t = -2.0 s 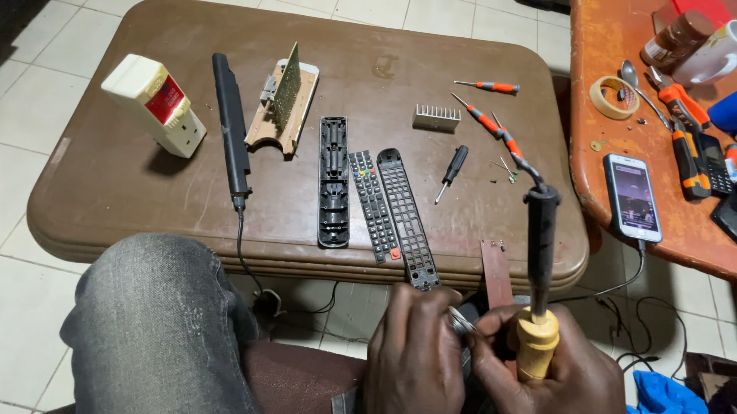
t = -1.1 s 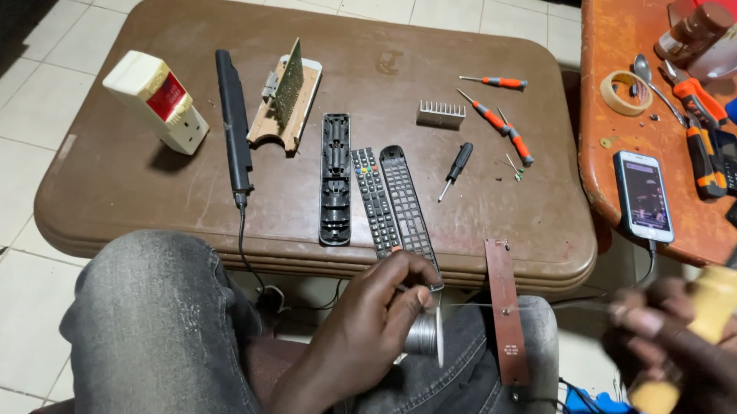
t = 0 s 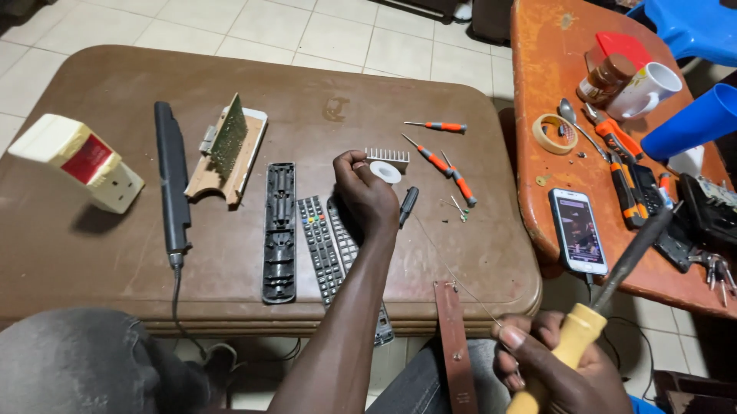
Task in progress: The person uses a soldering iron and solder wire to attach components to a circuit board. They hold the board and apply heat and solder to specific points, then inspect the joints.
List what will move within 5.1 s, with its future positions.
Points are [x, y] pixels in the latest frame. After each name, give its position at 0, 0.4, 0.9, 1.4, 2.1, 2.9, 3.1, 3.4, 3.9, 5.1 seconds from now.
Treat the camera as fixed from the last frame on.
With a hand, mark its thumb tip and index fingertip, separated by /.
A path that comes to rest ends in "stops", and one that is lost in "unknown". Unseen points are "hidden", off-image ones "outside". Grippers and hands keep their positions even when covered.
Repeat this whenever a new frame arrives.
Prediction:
soldering iron with yellow wooden handle: [601, 301] [601, 304] [599, 305] [598, 307] [735, 375] [531, 346] [570, 336] [542, 338] [587, 321] [562, 339]
white spool of solder: [385, 175] [390, 180] [403, 185] hidden hidden [379, 162] stops
strand of solder wire: [474, 299] [477, 306] [473, 295] [481, 330] [548, 344] [414, 275] outside [422, 409] [447, 380] [469, 386]
left hand: [356, 169]/[363, 159] [365, 172]/[374, 162] [384, 185]/[412, 171] [386, 191]/[394, 178] [361, 165]/[378, 154] [441, 394]/[502, 385] [420, 351]/[432, 310] [392, 338]/[399, 304] [420, 346]/[414, 309] [469, 396]/[477, 385]
right hand: [508, 333]/[551, 345] [507, 328]/[552, 342] [506, 325]/[545, 337] [506, 353]/[554, 357] [681, 403]/outside outside outside outside [473, 388]/[490, 393] [475, 390]/[497, 391]

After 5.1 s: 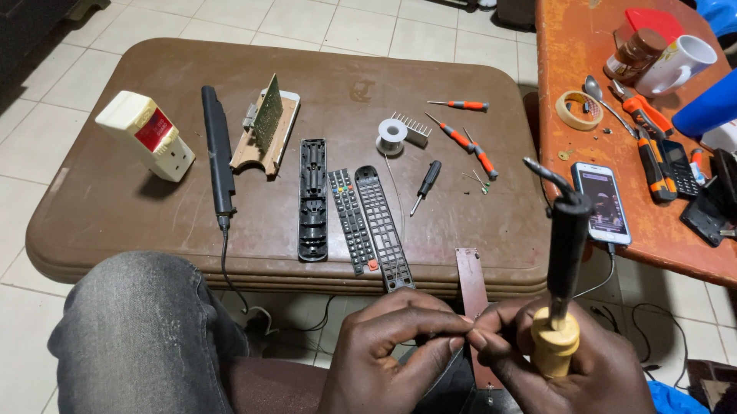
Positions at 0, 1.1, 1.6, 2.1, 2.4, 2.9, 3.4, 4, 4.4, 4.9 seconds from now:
soldering iron with yellow wooden handle: [560, 293] [501, 309] [497, 315] stops
strand of solder wire: [466, 331] [385, 249] [386, 253] stops
left hand: [463, 333]/[471, 324] [369, 260]/[356, 244] [372, 261]/[361, 245] [374, 262]/[359, 248] [373, 262]/[360, 247] [375, 263]/[363, 247] [374, 264]/[362, 249] [374, 264]/[359, 253] stops
right hand: [475, 341]/[495, 341] [528, 363]/[538, 366] [528, 366]/[542, 376] [531, 364]/[537, 380] [530, 364]/[535, 378] [528, 363]/[535, 380] [530, 362]/[533, 378] [531, 362]/[531, 378] [531, 362]/[541, 380] [530, 366]/[540, 376]

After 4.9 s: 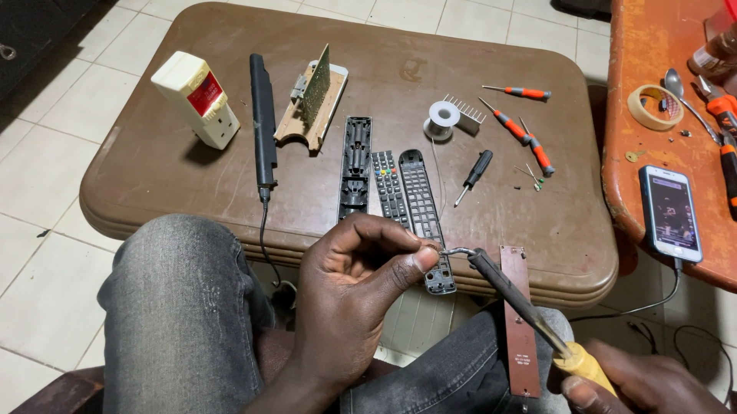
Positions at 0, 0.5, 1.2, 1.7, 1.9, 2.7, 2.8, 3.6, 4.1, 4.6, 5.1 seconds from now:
right hand: [571, 379]/[580, 391] [576, 375]/[582, 389] [577, 373]/[580, 391] [579, 371]/[579, 391] stops

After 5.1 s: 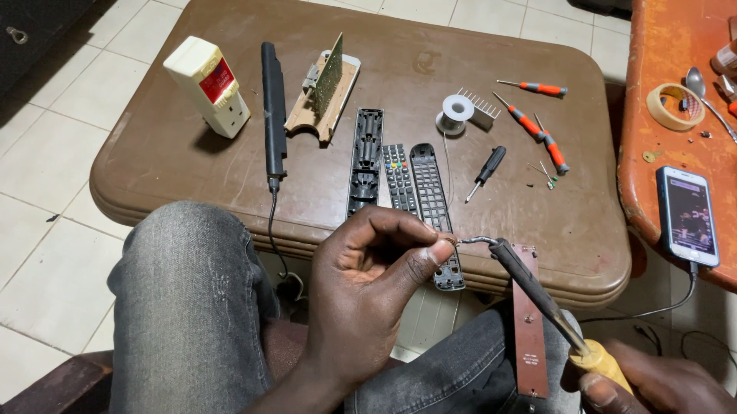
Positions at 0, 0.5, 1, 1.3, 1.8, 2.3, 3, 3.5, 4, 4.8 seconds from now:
left hand: [446, 248]/[431, 237] [450, 252]/[433, 251] [453, 251]/[440, 269] [453, 250]/[443, 270] [450, 249]/[441, 272] [447, 252]/[434, 253] [446, 253]/[436, 256] [449, 252]/[437, 258] [431, 242]/[418, 234] [433, 244]/[421, 235]

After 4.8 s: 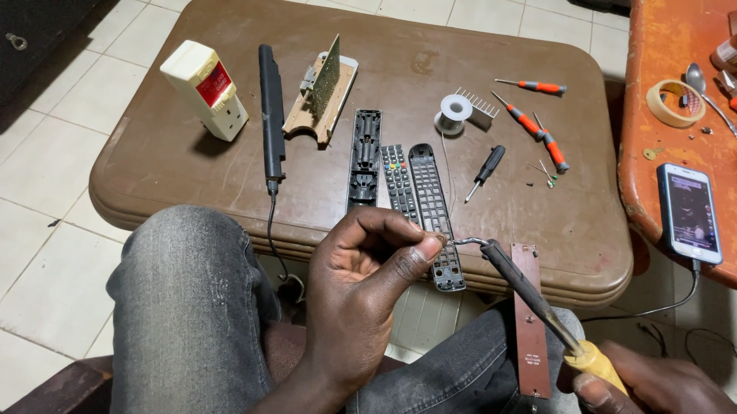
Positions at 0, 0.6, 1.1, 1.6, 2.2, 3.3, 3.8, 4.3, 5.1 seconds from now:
strand of solder wire: [447, 241] [448, 241] [447, 241] [440, 234] [431, 231] [443, 233] stops
left hand: [430, 243]/[418, 235] [431, 243]/[418, 235] [430, 242]/[418, 233] [428, 238]/[416, 224] [421, 236]/[421, 219] [427, 241]/[432, 229] stops
right hand: [583, 371]/[587, 396] [581, 369]/[588, 397] [577, 367]/[588, 399] [584, 362]/[605, 391] [578, 367]/[593, 396] stops

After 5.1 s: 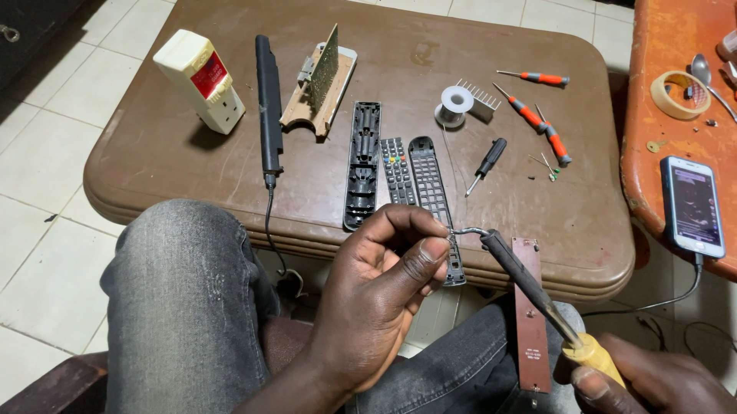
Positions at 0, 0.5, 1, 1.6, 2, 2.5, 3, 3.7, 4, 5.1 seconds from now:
soldering iron with yellow wooden handle: [550, 310] [563, 307] [568, 305] [573, 299] [567, 304] [565, 302] [603, 281] [625, 274] [633, 267] [607, 295]
strand of solder wire: [451, 233] [441, 227] [435, 224] [433, 223] [431, 230] [432, 231] [456, 250] [514, 341] [529, 325] [460, 258]
left hand: [441, 245]/[438, 232] [429, 235]/[431, 221] [424, 229]/[425, 214] [426, 226]/[426, 213] [424, 229]/[423, 215] [422, 228]/[422, 216] [451, 259]/[449, 246] [510, 312]/[507, 304] [520, 320]/[521, 307] [455, 270]/[448, 244]
right hand: [579, 365]/[594, 396] [589, 362]/[606, 391] [593, 360]/[591, 372] [598, 353]/[584, 353] [591, 352]/[584, 363] [590, 349]/[587, 376] [571, 348]/[571, 339] [529, 352]/[559, 331] [538, 350]/[572, 331] [609, 365]/[589, 351]

